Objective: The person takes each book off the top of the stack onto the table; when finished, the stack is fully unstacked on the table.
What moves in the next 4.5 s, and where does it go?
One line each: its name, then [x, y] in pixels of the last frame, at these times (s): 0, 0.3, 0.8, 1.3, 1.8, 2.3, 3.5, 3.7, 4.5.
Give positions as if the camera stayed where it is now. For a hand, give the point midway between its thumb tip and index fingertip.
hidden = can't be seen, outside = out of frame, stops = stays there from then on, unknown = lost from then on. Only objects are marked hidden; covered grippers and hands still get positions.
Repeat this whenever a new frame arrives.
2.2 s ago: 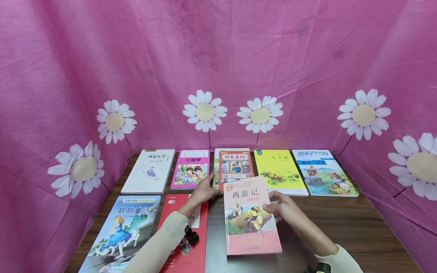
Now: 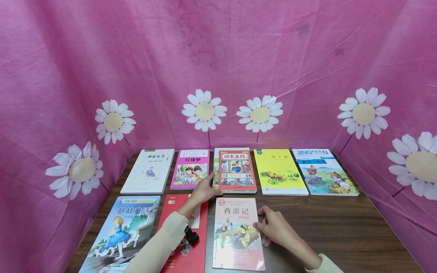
red-orange illustrated Four Books and Five Classics book: [237, 169] [237, 169] [237, 169] [237, 169] [237, 169] [237, 169] [237, 169] [239, 168] [249, 167]
right hand: [260, 223] [262, 220] [265, 198] [261, 176] [257, 165] [255, 160] [254, 168] [256, 168] [265, 159]

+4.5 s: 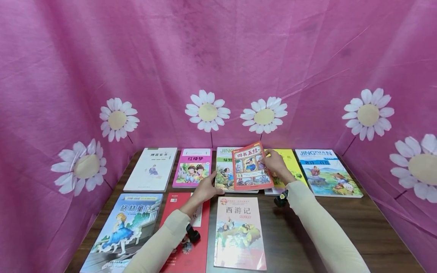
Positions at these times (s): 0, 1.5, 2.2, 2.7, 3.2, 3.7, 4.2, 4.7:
red-orange illustrated Four Books and Five Classics book: [251, 167] [275, 170] [285, 173] [293, 178] [300, 187] [305, 200] [306, 213] [301, 227]
right hand: [268, 159] [293, 158] [304, 161] [311, 166] [320, 176] [326, 187] [327, 197] [321, 211]

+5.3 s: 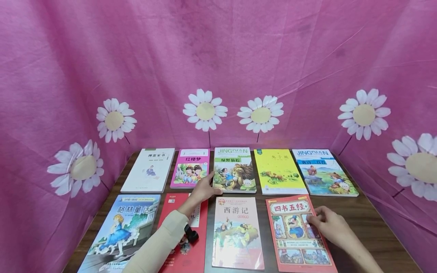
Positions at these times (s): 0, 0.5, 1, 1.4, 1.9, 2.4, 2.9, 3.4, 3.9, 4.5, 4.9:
right hand: [316, 218] [312, 225] [312, 224] [313, 217] [301, 199] [277, 182] [264, 171] [258, 166] [254, 172] stops

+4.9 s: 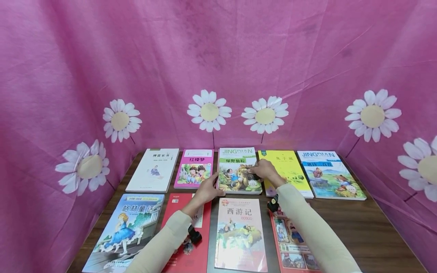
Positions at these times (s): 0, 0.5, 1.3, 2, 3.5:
green and white Wizard of Oz book: [239, 169] [242, 167] [250, 167] [257, 162] [291, 169]
right hand: [258, 173] [261, 168] [268, 160] [276, 155] [315, 162]

